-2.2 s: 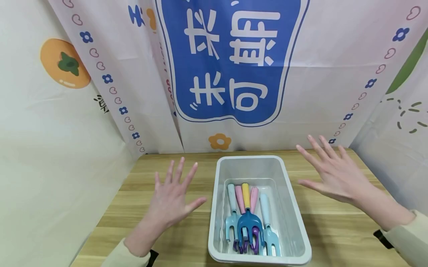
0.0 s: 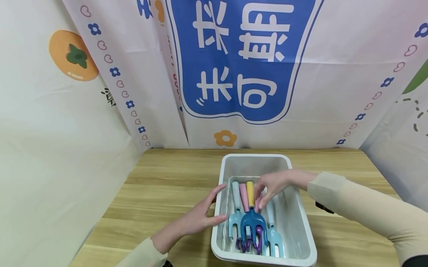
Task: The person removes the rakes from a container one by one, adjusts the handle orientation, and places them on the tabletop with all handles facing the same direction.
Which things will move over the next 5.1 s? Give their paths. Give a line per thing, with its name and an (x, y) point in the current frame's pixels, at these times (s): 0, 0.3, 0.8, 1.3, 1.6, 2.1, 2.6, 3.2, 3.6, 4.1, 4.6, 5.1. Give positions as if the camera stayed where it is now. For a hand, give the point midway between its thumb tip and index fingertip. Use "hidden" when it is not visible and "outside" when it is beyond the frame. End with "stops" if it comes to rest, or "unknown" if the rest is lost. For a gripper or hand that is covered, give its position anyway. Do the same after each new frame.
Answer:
light blue rake: (272, 225) (272, 225) (276, 223) (279, 221) (280, 219) (281, 214) (278, 200) (294, 188) (309, 183) (329, 173) (329, 177) (320, 183)
right hand: (249, 203) (252, 209) (259, 215) (265, 214) (271, 212) (272, 206) (273, 194) (290, 186) (304, 179) (322, 169) (321, 175) (310, 179)

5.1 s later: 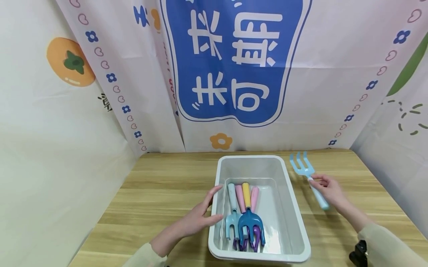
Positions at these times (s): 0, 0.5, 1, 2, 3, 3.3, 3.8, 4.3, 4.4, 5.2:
light blue rake: (310, 179) (303, 180) (300, 181) (294, 167) stops
dark blue rake with yellow handle: (248, 211) (248, 211) (248, 211) (248, 211) (248, 211) (248, 211) (248, 211) (248, 209) (248, 209) (258, 209)
right hand: (304, 179) (298, 180) (294, 181) (291, 161) (238, 181) (233, 185) (234, 195) (236, 201) (237, 201) (248, 207)

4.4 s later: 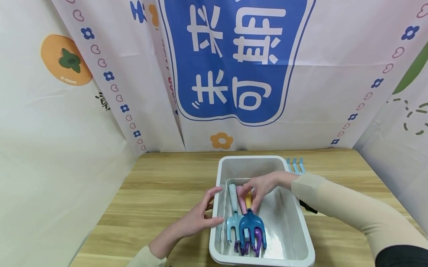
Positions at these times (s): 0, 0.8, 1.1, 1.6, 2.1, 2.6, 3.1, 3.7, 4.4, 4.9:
dark blue rake with yellow handle: (249, 211) (260, 211) (261, 211) (264, 212) (265, 210) (266, 202) (267, 184) (295, 171) (323, 168) (331, 169)
right hand: (238, 202) (249, 209) (251, 210) (254, 211) (258, 211) (259, 203) (261, 185) (287, 173) (317, 168) (324, 167)

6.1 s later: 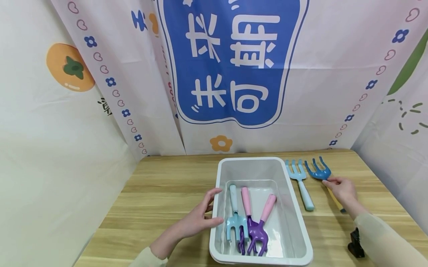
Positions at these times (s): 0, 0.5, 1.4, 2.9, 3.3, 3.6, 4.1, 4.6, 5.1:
right hand: (319, 180) (319, 181) (310, 161) (247, 204) (250, 215) (257, 218) (260, 219) (262, 217) (262, 216)

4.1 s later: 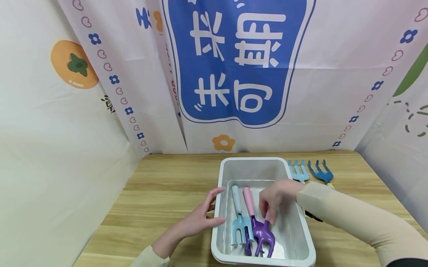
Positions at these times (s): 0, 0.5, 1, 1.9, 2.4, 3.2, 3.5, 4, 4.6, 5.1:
purple rake with pink handle: (267, 220) (269, 219) (269, 218) (271, 203) (278, 194) (302, 180) (313, 175) (328, 172) (340, 178) (342, 181)
right hand: (262, 220) (264, 218) (264, 217) (267, 204) (275, 194) (299, 182) (309, 178) (323, 176) (336, 178) (336, 182)

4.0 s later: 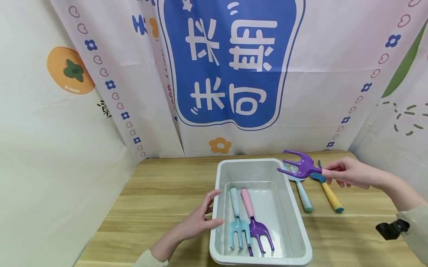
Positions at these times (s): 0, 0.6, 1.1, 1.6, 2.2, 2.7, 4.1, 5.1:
purple rake with pink handle: (322, 171) (335, 178) (336, 180) (338, 178) (346, 179) stops
right hand: (317, 176) (330, 177) (330, 182) (334, 180) (341, 181) (344, 183) (340, 174) (278, 166)

